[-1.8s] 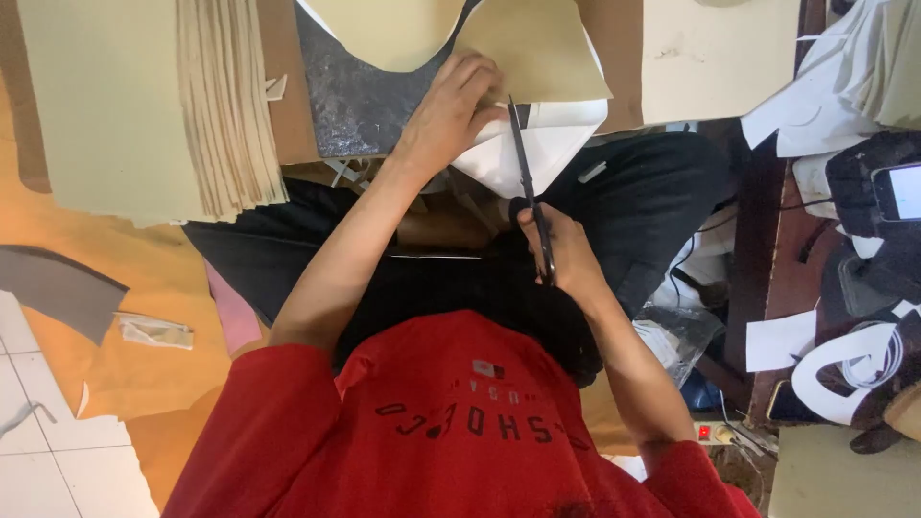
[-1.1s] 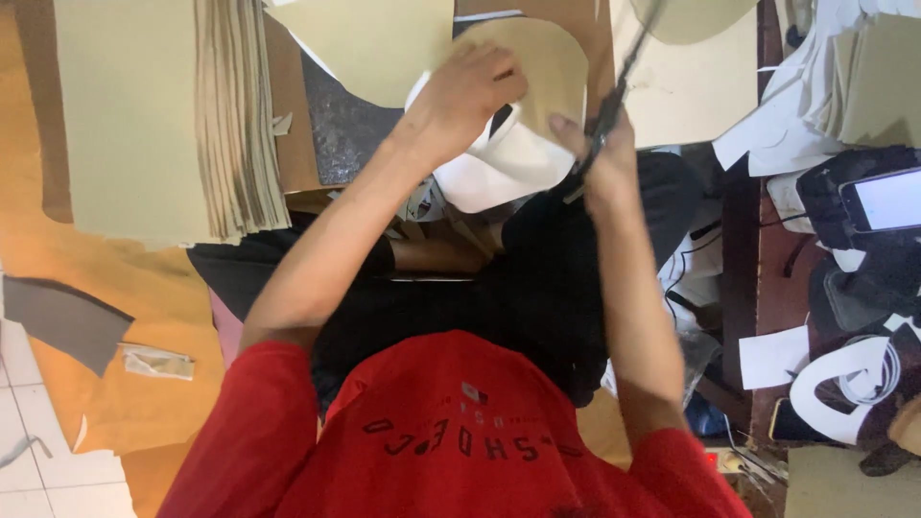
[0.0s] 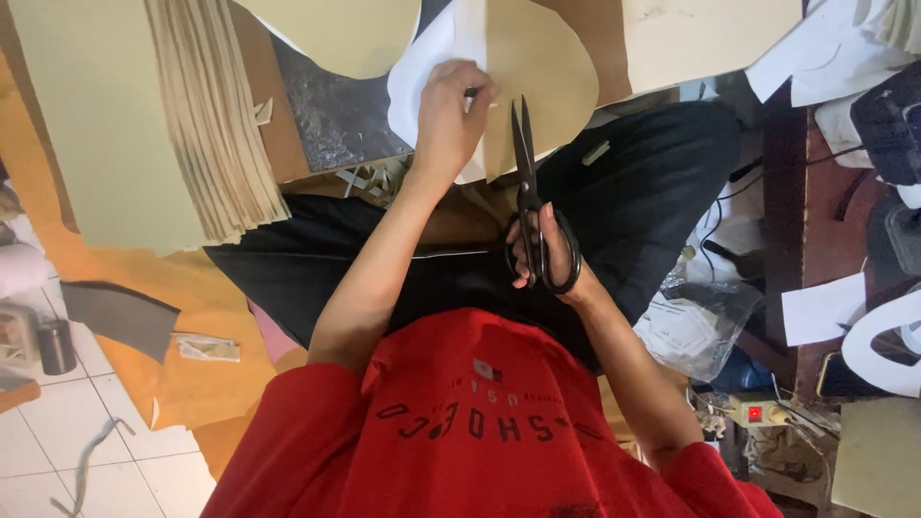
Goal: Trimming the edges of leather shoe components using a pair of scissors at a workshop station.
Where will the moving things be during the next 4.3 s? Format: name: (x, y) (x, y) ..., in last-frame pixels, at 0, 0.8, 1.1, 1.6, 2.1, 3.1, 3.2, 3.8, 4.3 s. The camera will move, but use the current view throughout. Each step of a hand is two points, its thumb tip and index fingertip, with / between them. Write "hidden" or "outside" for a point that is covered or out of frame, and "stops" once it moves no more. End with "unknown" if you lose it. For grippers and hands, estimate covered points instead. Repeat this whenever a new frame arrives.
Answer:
large black scissors: (528, 194) (515, 188) (514, 191) (519, 192) (516, 176) (519, 174) (519, 176) (626, 67) (630, 18)
tan and white shoe upper: (492, 89) (501, 83) (496, 82) (496, 80) (497, 79) (486, 80) (483, 81) (509, 84) (516, 84)
left hand: (490, 96)/(490, 94) (496, 94)/(492, 85) (490, 98)/(492, 86) (493, 95)/(492, 86) (499, 100)/(496, 92) (485, 101)/(494, 86) (486, 101)/(492, 92) (514, 119)/(512, 97) (513, 142)/(517, 116)
right hand: (551, 202)/(511, 241) (553, 201)/(499, 233) (546, 205)/(503, 242) (546, 207)/(509, 248) (556, 187)/(508, 231) (549, 180)/(523, 230) (541, 181)/(523, 229) (611, 103)/(653, 85) (552, 57)/outside

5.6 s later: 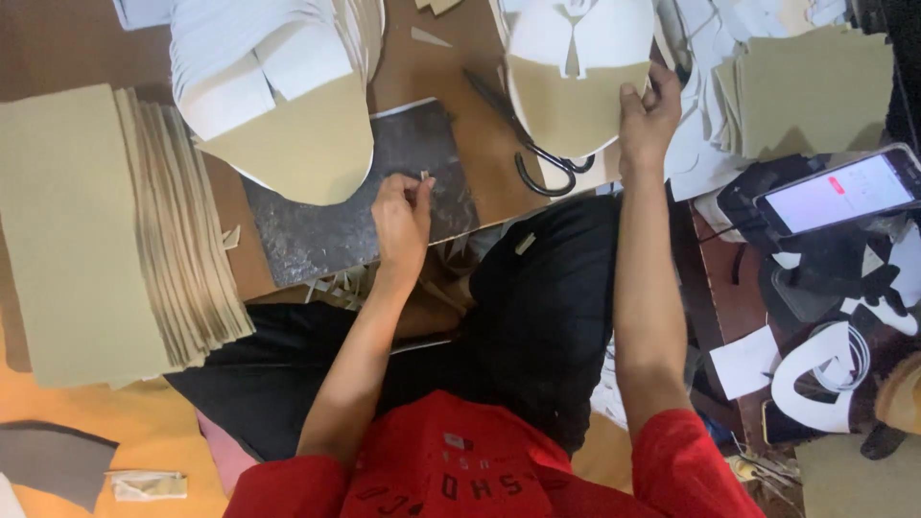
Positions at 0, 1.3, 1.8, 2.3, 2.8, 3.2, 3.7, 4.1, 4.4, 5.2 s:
large black scissors: (524, 137) (526, 133) (428, 205) (402, 233) (456, 214) (473, 188) (521, 185) (519, 183) (508, 181) (460, 289)
tan and white shoe upper: (578, 69) (489, 141) stops
tan and white shoe upper: (276, 101) (276, 101) (296, 114) (294, 109) (364, 179) (380, 187) (396, 244) (424, 231) (419, 231) (393, 235)
small tan scrap: (424, 177) (400, 213) (400, 213) hidden hidden hidden hidden hidden hidden hidden
left hand: (430, 184)/(420, 195) (326, 145)/(296, 104) (274, 148)/(267, 127) (210, 112)/(198, 130) (337, 236)/(328, 241) (437, 293)/(390, 297) (357, 292)/(346, 234) (391, 265)/(363, 211) (410, 277)/(403, 244) (389, 284)/(385, 242)
right hand: (628, 95)/(644, 65) (547, 157)/(565, 131) (412, 222)/(437, 196) (420, 270)/(436, 240) (425, 250)/(443, 224) (427, 216)/(468, 200) (485, 253)/(510, 218) (443, 249)/(479, 218) (432, 244)/(477, 217) (485, 365)/(444, 253)

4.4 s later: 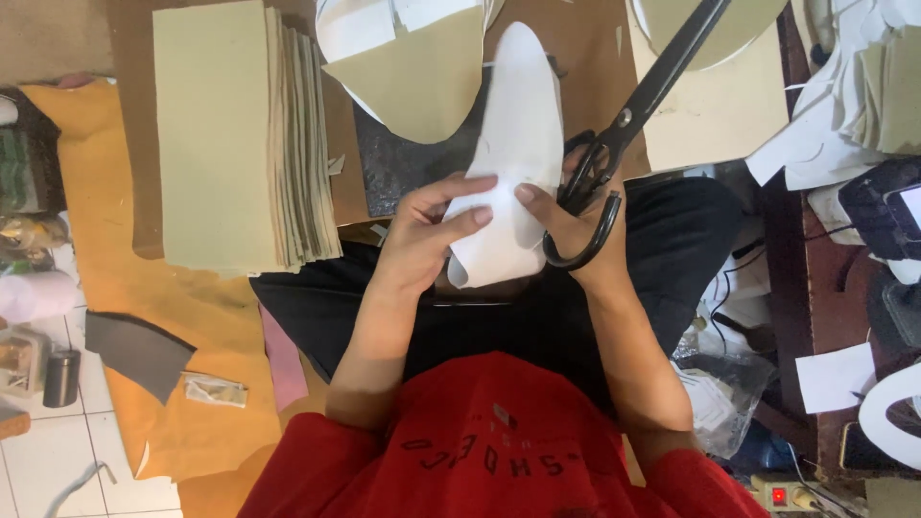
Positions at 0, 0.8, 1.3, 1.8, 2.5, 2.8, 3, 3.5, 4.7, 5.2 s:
large black scissors: (622, 127) (550, 229) (560, 237) (628, 191) (640, 222) (592, 175) (558, 175) (570, 168) (534, 243) (535, 257)
tan and white shoe upper: (511, 170) (489, 165) (498, 169) (520, 181) (462, 169) (457, 144) (448, 144) (456, 166) (457, 208) (451, 216)
left hand: (488, 218)/(487, 184) (469, 218)/(473, 176) (482, 220)/(488, 180) (462, 262)/(497, 253) (455, 214)/(407, 178) (446, 169)/(442, 163) (489, 196)/(445, 149) (497, 195)/(479, 146) (463, 193)/(461, 153) (463, 200)/(461, 159)
right hand: (518, 188)/(568, 170) (557, 312)/(525, 201) (534, 278)/(537, 244) (655, 267)/(563, 237) (527, 240)/(573, 243) (500, 214)/(533, 218) (494, 203)/(518, 204) (511, 214)/(530, 201) (553, 303)/(530, 267) (542, 315)/(548, 294)

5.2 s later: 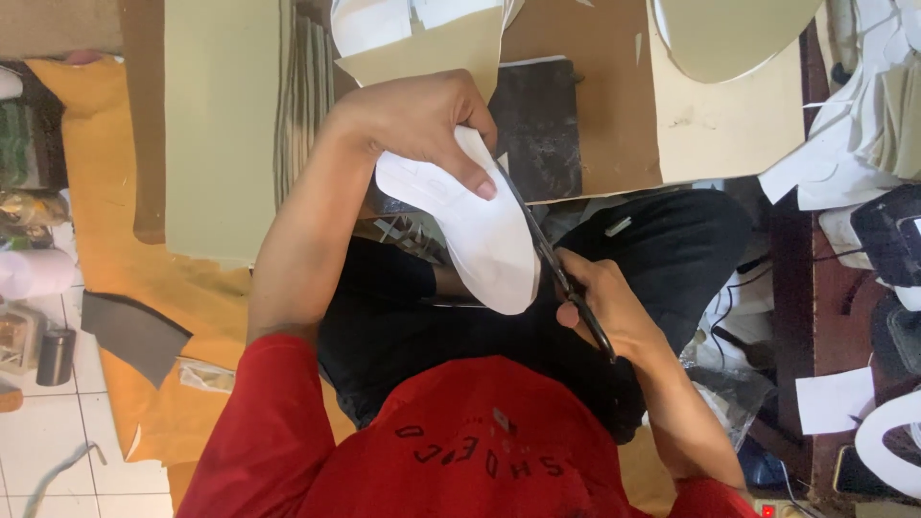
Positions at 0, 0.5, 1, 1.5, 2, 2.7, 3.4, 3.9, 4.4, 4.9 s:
large black scissors: (550, 259) (599, 273) (671, 167) (576, 173) (538, 258) (546, 228) (546, 228) (530, 228) (547, 247) (528, 258)
tan and white shoe upper: (468, 213) (509, 171) (541, 200) (504, 153) (490, 143) (514, 140) (528, 145) (525, 145) (529, 156) (516, 156)
left hand: (481, 198)/(480, 157) (443, 118)/(455, 107) (488, 160)/(476, 132) (479, 171)/(492, 169) (450, 178)/(462, 155) (462, 169)/(474, 135) (505, 168)/(531, 133) (489, 147)/(507, 126) (495, 153)/(477, 136) (479, 166)/(481, 167)
right hand: (555, 318)/(559, 297) (596, 279)/(543, 235) (569, 224)/(597, 179) (536, 211)/(547, 188) (563, 293)/(520, 299) (558, 240)/(534, 271) (578, 225)/(536, 275) (540, 229)/(519, 275) (550, 263)/(533, 294) (546, 284)/(526, 317)

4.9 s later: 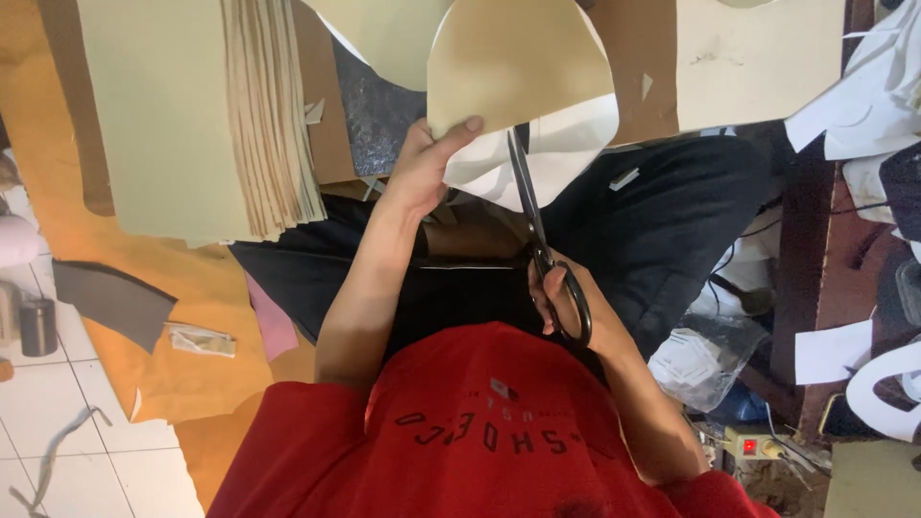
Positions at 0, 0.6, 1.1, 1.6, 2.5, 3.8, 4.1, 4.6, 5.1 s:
large black scissors: (534, 227) (535, 229) (554, 193) (552, 182) (556, 184) (523, 209) stops
tan and white shoe upper: (521, 108) (522, 115) (498, 132) (499, 116) (500, 111) (509, 113) (513, 113) stops
left hand: (477, 121)/(479, 122) (481, 133)/(480, 131) (506, 34)/(518, 9) (485, 116)/(502, 116) (493, 99)/(502, 104) (499, 140)/(507, 127) (493, 130)/(504, 126) (499, 131)/(505, 129) (500, 132)/(504, 126)
right hand: (554, 260)/(532, 289) (526, 255)/(543, 288) (546, 217)/(552, 242) (544, 204)/(550, 233) (562, 202)/(549, 239) (561, 223)/(523, 266) (566, 224)/(528, 267) (557, 224)/(518, 262) (556, 230)/(524, 267)

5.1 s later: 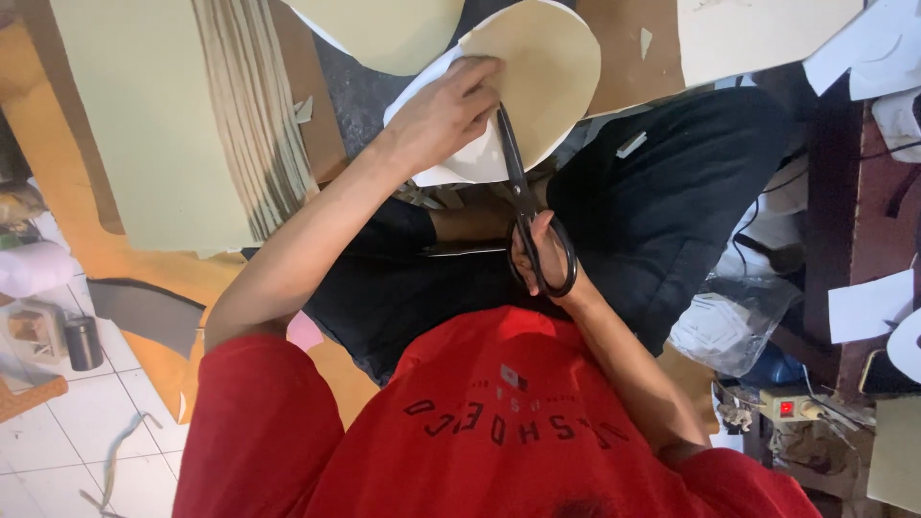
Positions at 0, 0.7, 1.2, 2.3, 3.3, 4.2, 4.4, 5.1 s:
large black scissors: (521, 194) (523, 189) (524, 184) (525, 177) (538, 161) (559, 132) (564, 130) (621, 55)
tan and white shoe upper: (501, 92) (500, 93) (498, 93) (493, 93) (480, 94) (478, 94) (476, 95) (468, 97)
left hand: (486, 113)/(489, 106) (482, 113)/(486, 97) (477, 112)/(485, 98) (470, 111)/(479, 91) (439, 121)/(455, 76) (442, 127)/(455, 92) (443, 126)/(449, 94) (368, 65)/(366, 55)
right hand: (551, 212)/(523, 251) (557, 195)/(527, 248) (559, 193)/(528, 243) (557, 181)/(533, 237) (554, 160)/(569, 218) (576, 139)/(609, 177) (575, 137)/(619, 170) (593, 76)/(638, 47)

